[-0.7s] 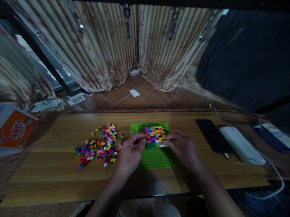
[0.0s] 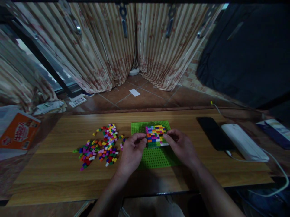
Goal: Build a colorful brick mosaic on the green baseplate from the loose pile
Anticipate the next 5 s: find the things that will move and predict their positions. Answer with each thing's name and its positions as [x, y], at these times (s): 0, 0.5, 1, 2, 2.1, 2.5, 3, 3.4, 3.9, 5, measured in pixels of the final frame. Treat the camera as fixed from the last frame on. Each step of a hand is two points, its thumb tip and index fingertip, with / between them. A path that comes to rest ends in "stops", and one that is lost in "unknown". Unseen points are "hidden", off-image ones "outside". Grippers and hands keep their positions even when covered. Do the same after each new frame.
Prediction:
magenta brick: hidden hidden hidden hidden hidden hidden hidden hidden [110, 151] [116, 141]
left hand: [147, 139]/[148, 137] [144, 140]/[147, 136] [117, 144]/[126, 139] [94, 140]/[101, 135] [94, 141]/[101, 136] [96, 145]/[105, 141] [98, 145]/[106, 143] [108, 149]/[114, 149] [103, 146]/[110, 147] [114, 145]/[120, 143]
right hand: [164, 134]/[166, 137] [161, 136]/[165, 139] [164, 139]/[164, 141] [116, 152]/[115, 144] [115, 151]/[114, 144] [113, 152]/[112, 144] [113, 152]/[113, 145] [115, 150]/[112, 148] [114, 151]/[112, 147] [116, 142]/[120, 141]

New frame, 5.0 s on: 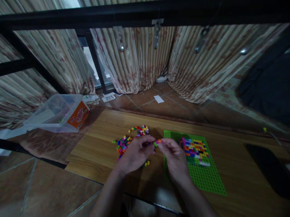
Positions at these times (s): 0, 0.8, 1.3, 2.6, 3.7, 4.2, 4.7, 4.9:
orange brick: [159, 141] [177, 149] [184, 147] [189, 151] [196, 156] [201, 151] [189, 158] [188, 156]
magenta brick: [156, 142] [193, 148] [219, 152] [210, 157] [193, 156] [181, 149] stops
left hand: [155, 147]/[159, 146] [179, 151]/[177, 155] [185, 149]/[183, 154] [189, 151]/[187, 156] [195, 159]/[195, 161] [182, 151]/[182, 154] stops
right hand: [159, 144]/[160, 143] [179, 152]/[175, 152] [222, 154]/[216, 153] [210, 158]/[208, 158] [198, 158]/[194, 159] [202, 155]/[197, 153] [192, 159]/[189, 158] [192, 159]/[189, 157]

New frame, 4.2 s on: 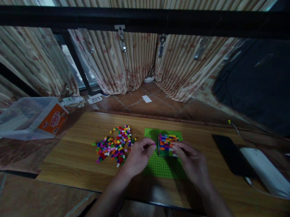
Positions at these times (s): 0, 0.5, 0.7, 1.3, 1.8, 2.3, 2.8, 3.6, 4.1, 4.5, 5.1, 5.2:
orange brick: [171, 145] [163, 152] [162, 151] stops
pale pink brick: hidden hidden hidden hidden hidden hidden hidden [159, 145] [165, 149] [165, 152] stops
magenta brick: [155, 145] [156, 147] [156, 147] [158, 148] [158, 148] [158, 148] [157, 146] [157, 144] [162, 149] [163, 151] [156, 145] [157, 146]
left hand: [156, 147]/[157, 150] [156, 146]/[156, 150] [157, 147]/[157, 149] [158, 148]/[157, 151] [158, 148]/[158, 151] [159, 149]/[159, 152] [159, 149]/[159, 153] [160, 146]/[158, 147] [164, 152]/[164, 152] [164, 154]/[164, 155] [157, 147]/[157, 150] [158, 147]/[158, 151]
right hand: [172, 148]/[169, 147] [165, 153]/[163, 152] [165, 153]/[163, 151] [168, 152]/[167, 149] [164, 149]/[167, 141] [163, 149]/[166, 142] [162, 150]/[166, 142] [168, 149]/[166, 144] [166, 153]/[165, 151] [165, 155]/[163, 153] [170, 153]/[168, 152] [168, 153]/[166, 152]

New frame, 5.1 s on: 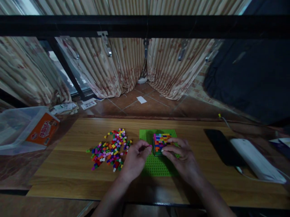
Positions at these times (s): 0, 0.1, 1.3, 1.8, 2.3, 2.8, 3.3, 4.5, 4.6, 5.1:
magenta brick: [151, 146] [152, 146] [153, 148] [157, 148] [162, 151] [164, 149] [162, 151] [164, 148] [164, 148] hidden
lime green brick: hidden hidden hidden hidden [159, 153] [149, 144] [150, 145] [153, 149] stops
left hand: [151, 147]/[151, 150] [153, 148]/[153, 151] [154, 150]/[155, 153] [157, 152]/[158, 150] [161, 154]/[161, 153] [151, 146]/[150, 143] [151, 148]/[153, 145] [153, 151]/[156, 148] stops
right hand: [164, 152]/[162, 151] [163, 152]/[161, 151] [162, 151]/[159, 154] [163, 152]/[161, 148] [163, 153]/[161, 154] [166, 151]/[163, 151] [163, 152]/[161, 152] [165, 149]/[165, 150] [164, 149]/[165, 149] [160, 149]/[162, 145]

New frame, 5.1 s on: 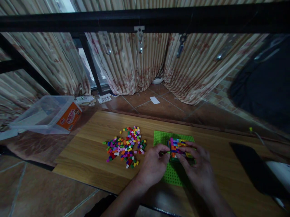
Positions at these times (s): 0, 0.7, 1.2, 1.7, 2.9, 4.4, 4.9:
lime green brick: [169, 153] [169, 151] [182, 155] [187, 155] [187, 155] hidden hidden
left hand: [168, 154]/[172, 153] [170, 153]/[171, 152] [180, 157]/[182, 155] [178, 155]/[179, 153] [178, 154]/[171, 146] [173, 163]/[172, 141] [126, 139]/[132, 133]
right hand: [178, 154]/[180, 151] [181, 153]/[182, 150] [184, 159]/[181, 157] [191, 158]/[187, 157] [188, 156]/[187, 155] [189, 149]/[190, 144] [196, 148]/[197, 144]

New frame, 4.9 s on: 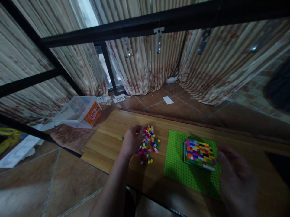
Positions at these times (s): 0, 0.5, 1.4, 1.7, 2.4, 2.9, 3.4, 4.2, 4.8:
teal green brick: hidden hidden hidden [189, 150] [211, 154] [207, 160] [203, 161] [201, 160] [201, 160]
lavender brick: hidden hidden [161, 138] [184, 145] [193, 151] [186, 149] stops
left hand: [141, 136]/[146, 131] [146, 143]/[148, 143] [166, 141]/[162, 141] [189, 150]/[185, 144] [196, 153]/[193, 152] [190, 150]/[187, 150] [191, 152]/[189, 153] stops

